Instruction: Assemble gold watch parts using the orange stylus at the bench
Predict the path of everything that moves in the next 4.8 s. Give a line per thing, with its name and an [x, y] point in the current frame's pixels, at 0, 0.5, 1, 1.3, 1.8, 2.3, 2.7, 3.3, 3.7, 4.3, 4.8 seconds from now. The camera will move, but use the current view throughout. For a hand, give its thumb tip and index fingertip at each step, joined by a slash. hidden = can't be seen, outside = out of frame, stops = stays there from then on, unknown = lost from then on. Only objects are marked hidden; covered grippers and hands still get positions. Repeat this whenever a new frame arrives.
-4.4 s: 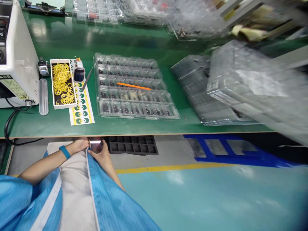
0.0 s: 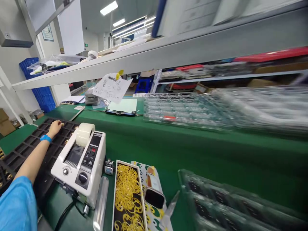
orange stylus: hidden hidden outside [212, 219] outside outside outside outside outside outside outside
gold watch case: [62, 124] [77, 146] outside [153, 211] [151, 210] [153, 209] [149, 209] [156, 221] [153, 225] [154, 230] outside

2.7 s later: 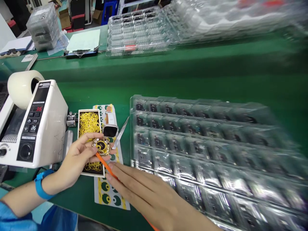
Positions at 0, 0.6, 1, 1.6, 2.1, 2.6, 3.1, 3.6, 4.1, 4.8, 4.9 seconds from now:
orange stylus: [120, 184] [135, 191] [153, 185] [139, 192] [128, 172] [140, 186] [133, 190] [117, 182] [214, 111] [178, 114] [141, 151]
gold watch case: [102, 146] [107, 152] [104, 157] [106, 159] [107, 162] [95, 142] [106, 155] [90, 138] [94, 148] [104, 152] [102, 151]
small dark watch part: hidden hidden hidden hidden hidden hidden hidden hidden hidden [143, 120] [116, 152]
left hand: [100, 146]/[104, 137] [111, 158]/[110, 143] [113, 161]/[112, 149] [111, 166]/[114, 152] [108, 172]/[117, 150] [95, 152]/[101, 134] [101, 160]/[113, 144] [91, 144]/[94, 129] [93, 151]/[96, 142] [112, 164]/[117, 154] [114, 164]/[115, 159]
right hand: [128, 192]/[106, 180] [129, 175]/[112, 167] [142, 176]/[129, 163] [123, 165]/[117, 163] [117, 157]/[114, 163] [115, 168]/[115, 176] [111, 163]/[108, 167] [104, 166]/[100, 169] [210, 112]/[197, 113] [151, 121]/[162, 130] [118, 145]/[128, 153]

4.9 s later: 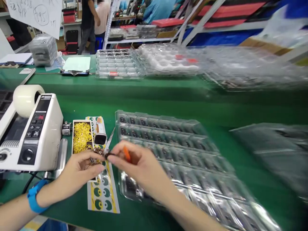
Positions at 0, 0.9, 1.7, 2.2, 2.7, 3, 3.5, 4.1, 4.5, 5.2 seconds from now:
orange stylus: [127, 154] [134, 160] [122, 167] [118, 162] [128, 205] [124, 181] [121, 185] [125, 187] [127, 184] [138, 170]
gold watch case: [96, 156] [105, 160] [101, 161] [102, 163] [101, 166] [101, 165] [100, 167] [102, 166] [97, 169] [96, 160]
small dark watch part: [108, 156] [106, 162] [101, 162] [102, 164] hidden hidden hidden hidden hidden hidden
left hand: [106, 167]/[107, 163] [103, 166]/[108, 147] [104, 166]/[105, 158] [103, 164]/[105, 161] [107, 169]/[95, 162] [110, 167]/[105, 160] [102, 171]/[106, 163] [105, 167]/[100, 161] [108, 168]/[101, 167] [93, 160]/[101, 159]
right hand: [109, 149]/[117, 157] [109, 159]/[111, 168] [106, 161]/[106, 167] [105, 160]/[112, 170] [110, 182]/[101, 185] [107, 163]/[105, 163] [107, 170]/[103, 168] [109, 167]/[107, 167] [108, 167]/[106, 173] [111, 157]/[116, 178]

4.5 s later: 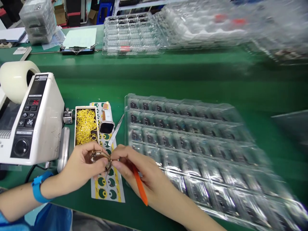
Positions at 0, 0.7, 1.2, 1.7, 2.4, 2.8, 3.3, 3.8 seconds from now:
orange stylus: [138, 180] [153, 165] [139, 169] [138, 166] [136, 160] [132, 159] [130, 159] [124, 180]
gold watch case: [102, 161] [101, 152] [106, 156] [107, 159] [110, 165] [108, 163] [107, 161] hidden
left hand: [115, 161]/[106, 159] [97, 152]/[107, 151] [36, 182]/[51, 171] [10, 188]/[17, 199] [106, 162]/[96, 178] [104, 160]/[97, 176] [98, 156]/[91, 168] [112, 184]/[122, 184]
right hand: [114, 159]/[112, 166] [120, 150]/[123, 171] [111, 168]/[110, 168] unknown

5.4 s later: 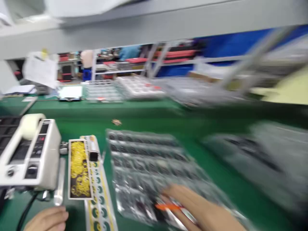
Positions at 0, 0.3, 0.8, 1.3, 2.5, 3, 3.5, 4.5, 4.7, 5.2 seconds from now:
orange stylus: [168, 207] [165, 202] [160, 194] [153, 183] [121, 198] [106, 210] [113, 206] [128, 199] [113, 197] [112, 205]
gold watch case: hidden hidden outside [85, 193] [92, 180] [94, 183] [91, 192] [88, 179] [83, 178] [84, 177]

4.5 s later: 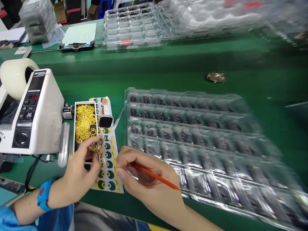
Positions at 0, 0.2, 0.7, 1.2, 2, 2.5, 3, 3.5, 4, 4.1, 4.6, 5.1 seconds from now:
orange stylus: [154, 176] [129, 170] [125, 177] [144, 182] [230, 198] [140, 199] [150, 157] [144, 157] [129, 162] [129, 162] [139, 156] [126, 176]
gold watch case: [95, 146] [89, 145] [90, 144] [73, 135] [111, 152] [106, 154] [112, 156] [113, 157] [108, 156] [108, 155] [109, 156] [105, 153]
small dark watch part: hidden hidden hidden hidden [170, 188] [109, 172] [113, 158] [112, 157] [108, 156] [108, 155] [109, 155] [105, 152]
left hand: [96, 155]/[101, 138] [91, 151]/[93, 135] [90, 151]/[93, 134] [80, 141]/[74, 125] [118, 170]/[127, 164] [115, 165]/[110, 174] [108, 164]/[113, 142] [109, 166]/[117, 146] [116, 159]/[114, 149] [118, 158]/[114, 149] [118, 156]/[112, 148] [109, 153]/[106, 146]
right hand: [115, 163]/[120, 175] [107, 156]/[105, 158] [101, 157]/[99, 162] [137, 160]/[133, 164] [172, 182]/[186, 195] [126, 171]/[111, 172] [118, 156]/[121, 165] [117, 154]/[119, 165] [116, 155]/[115, 160] [117, 155]/[116, 161] [118, 153]/[118, 156] [116, 159]/[107, 151]

